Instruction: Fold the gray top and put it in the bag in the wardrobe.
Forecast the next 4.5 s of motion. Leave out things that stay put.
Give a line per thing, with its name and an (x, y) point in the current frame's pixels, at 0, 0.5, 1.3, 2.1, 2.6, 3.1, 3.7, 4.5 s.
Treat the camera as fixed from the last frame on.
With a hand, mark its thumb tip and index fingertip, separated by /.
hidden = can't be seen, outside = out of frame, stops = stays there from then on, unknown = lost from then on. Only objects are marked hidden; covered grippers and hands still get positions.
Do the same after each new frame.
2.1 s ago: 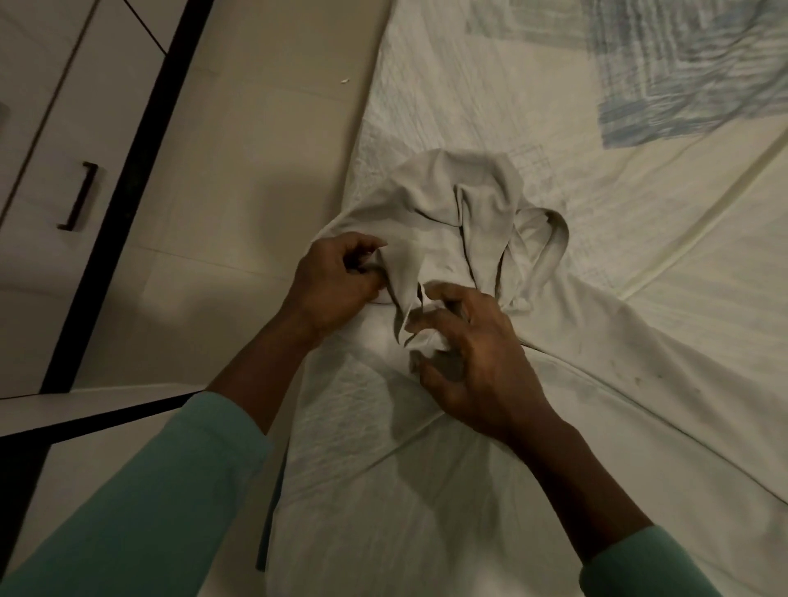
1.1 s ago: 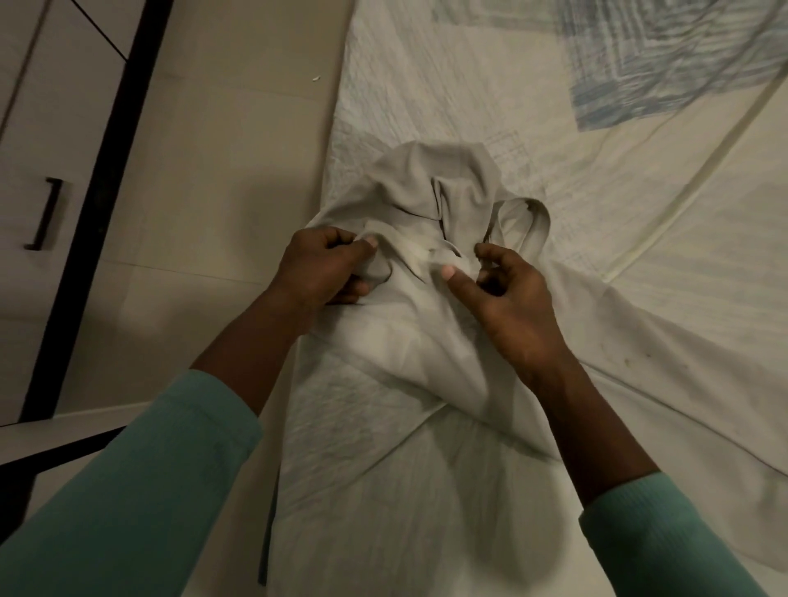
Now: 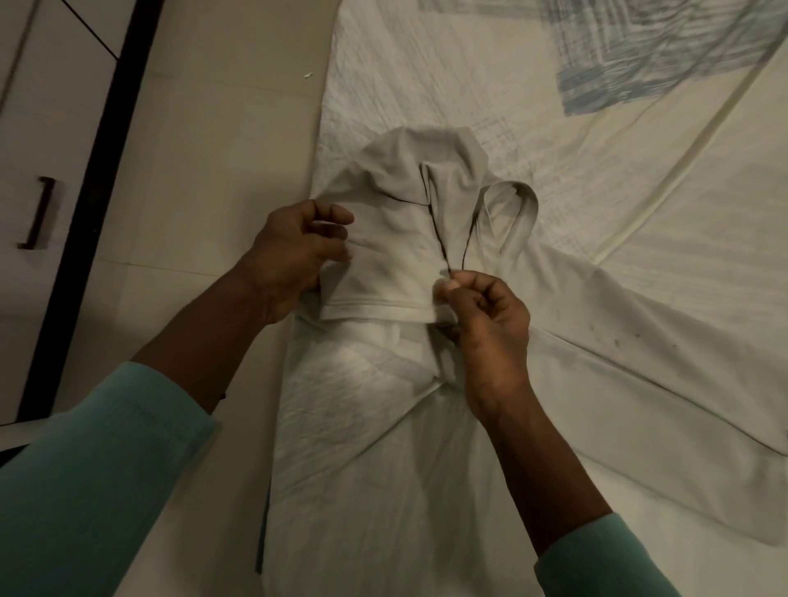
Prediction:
light gray buttoned top: (554, 338) (604, 331) (545, 317) (556, 327) (561, 330) (568, 334) (543, 329) (544, 320)
left hand: (349, 251)/(352, 224) (388, 254)/(375, 252) (362, 136)/(347, 203) (356, 119)/(323, 119) (331, 308)/(364, 284) (351, 206)/(349, 234) (335, 134)/(350, 101) (335, 122)/(326, 109)
right hand: (447, 287)/(448, 279) (471, 197)/(530, 188) (392, 240)/(386, 230) (450, 253)/(466, 212) (451, 310)/(448, 285) (477, 234)/(469, 244) (446, 212)/(452, 187) (421, 212)/(435, 198)

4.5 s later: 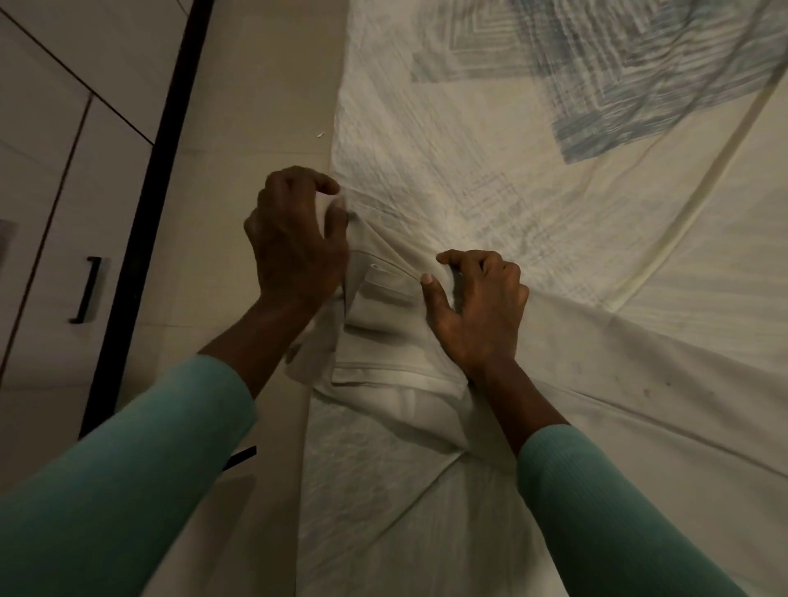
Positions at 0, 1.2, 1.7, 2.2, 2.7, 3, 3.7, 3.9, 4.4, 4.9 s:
light gray buttoned top: (566, 382) (608, 400) (504, 366) (551, 390) (562, 394) (579, 405) (542, 384) (541, 388) (541, 394) (525, 360)
left hand: (338, 205)/(329, 193) (594, 406)/(596, 340) (601, 409)/(597, 341) (758, 520)/(739, 421) (750, 536)/(745, 442) outside/(749, 428) (674, 381)/(665, 352) (667, 401)/(647, 341) (628, 348)/(643, 378) (531, 376)/(519, 321)
right hand: (428, 276)/(442, 259) outside (704, 427)/(716, 385) outside outside outside (735, 500)/(751, 493) (725, 486)/(740, 482) (659, 454)/(694, 392) (592, 396)/(623, 393)

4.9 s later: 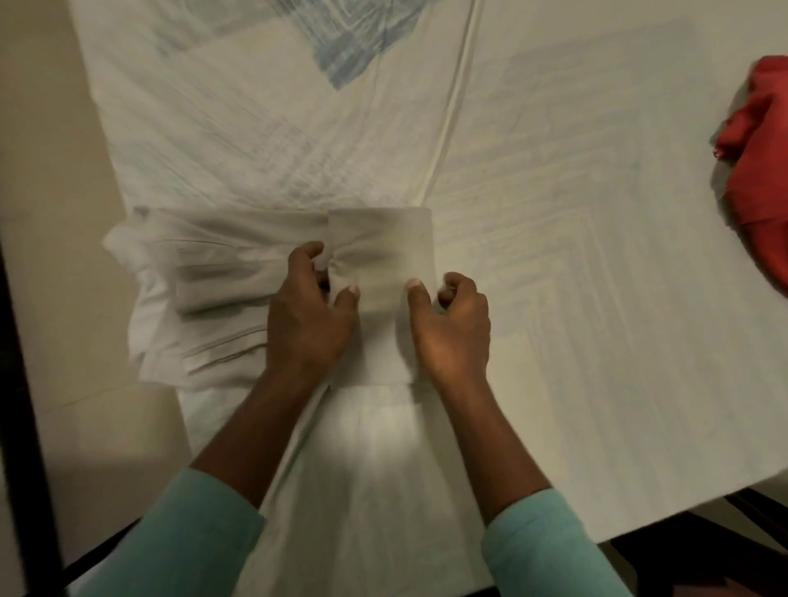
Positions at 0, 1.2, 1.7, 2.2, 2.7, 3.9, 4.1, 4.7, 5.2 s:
light gray buttoned top: (345, 277) (263, 260) (301, 226) (320, 286) (357, 294) (372, 322) (374, 325) (368, 327) (372, 320)
left hand: (353, 289)/(326, 246) (297, 287)/(286, 255) (268, 228)/(306, 240) (275, 263)/(261, 249) (273, 287)/(291, 262) (367, 295)/(355, 285) (373, 295)/(358, 292) (369, 301)/(368, 294) (366, 304)/(365, 291)
right hand: (404, 283)/(442, 271) (307, 255)/(315, 248) (255, 279)/(271, 245) (328, 299)/(346, 264) (389, 278)/(347, 245) (380, 301)/(376, 305) (381, 303)/(374, 304) (378, 305)/(376, 304) (381, 310)/(377, 303)

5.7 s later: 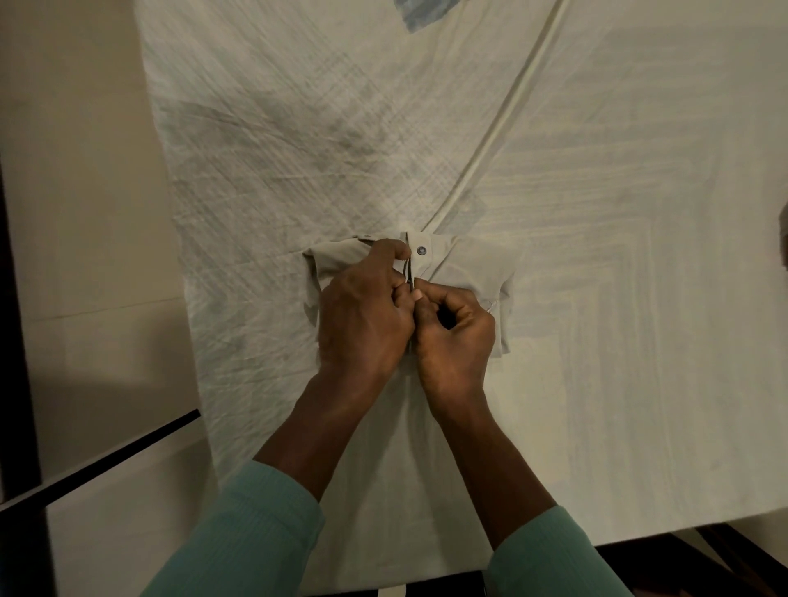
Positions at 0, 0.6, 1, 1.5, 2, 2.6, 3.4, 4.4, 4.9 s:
light gray buttoned top: (412, 295) (399, 306) (413, 301) stops
left hand: (412, 282)/(412, 247) (384, 266)/(383, 249) (412, 244)/(408, 236) (414, 228)/(402, 239) (409, 242)/(406, 232) (403, 242)/(410, 235) (404, 245)/(397, 233) (398, 245)/(387, 240) (400, 244)/(388, 241)
right hand: (420, 296)/(414, 284) (401, 249)/(429, 250) (432, 252)/(421, 255) (432, 226)/(423, 234) (430, 236)/(418, 244) (417, 240)/(412, 245) (422, 238)/(413, 247) (424, 245)/(414, 246) (420, 245)/(414, 245)

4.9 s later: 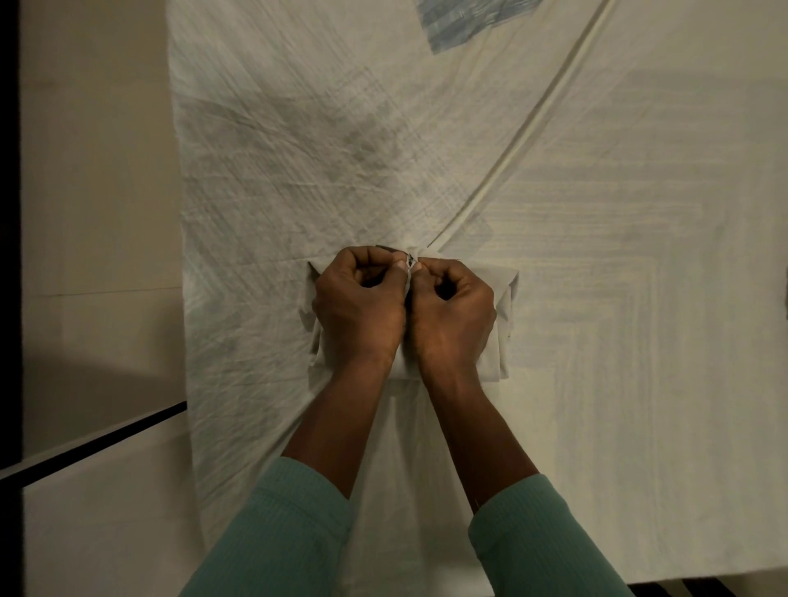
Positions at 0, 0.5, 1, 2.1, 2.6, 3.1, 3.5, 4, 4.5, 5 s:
light gray buttoned top: (409, 320) (406, 319) (388, 324) (394, 358) (385, 348) (402, 337) (381, 340) (390, 337) (401, 337) (414, 334)
left hand: (403, 262)/(391, 257) (399, 257)/(393, 255) (383, 255)/(381, 262) (410, 293)/(395, 311) (407, 279)/(384, 298) (395, 261)/(382, 275) (401, 257)/(375, 280) (396, 256)/(378, 278) (368, 238)/(357, 234) (396, 251)/(379, 251)
right hand: (423, 265)/(416, 264) (421, 265)/(412, 259) (397, 266)/(423, 253) (427, 312)/(445, 293) (415, 287)/(442, 269) (400, 271)/(414, 254) (409, 281)/(424, 278) (397, 280)/(405, 274) (459, 268)/(474, 246) (479, 243)/(506, 307)

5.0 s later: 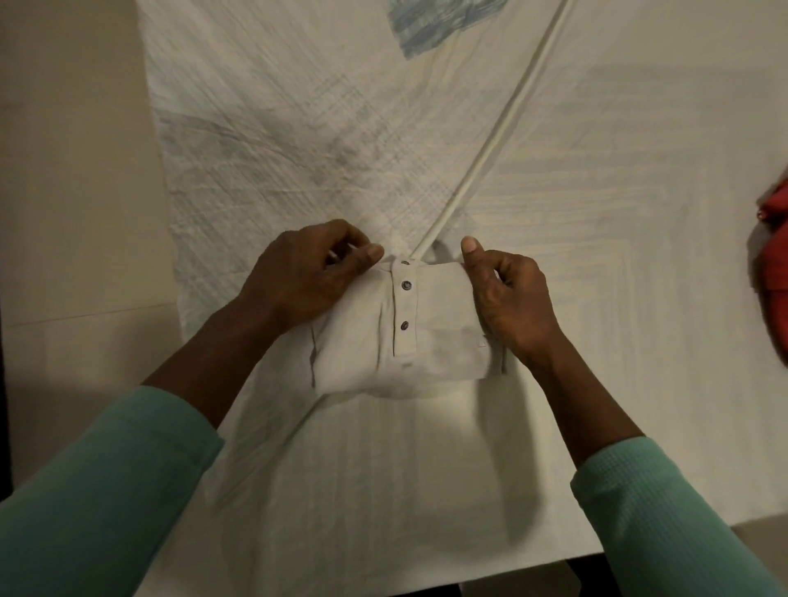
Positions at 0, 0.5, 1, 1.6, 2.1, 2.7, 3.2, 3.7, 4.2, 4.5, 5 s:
left hand: (387, 248)/(369, 250) (333, 234)/(313, 276) (215, 256)/(253, 348) unknown
right hand: (465, 235)/(494, 294) (518, 244)/(516, 265) (576, 232)/(510, 288) unknown

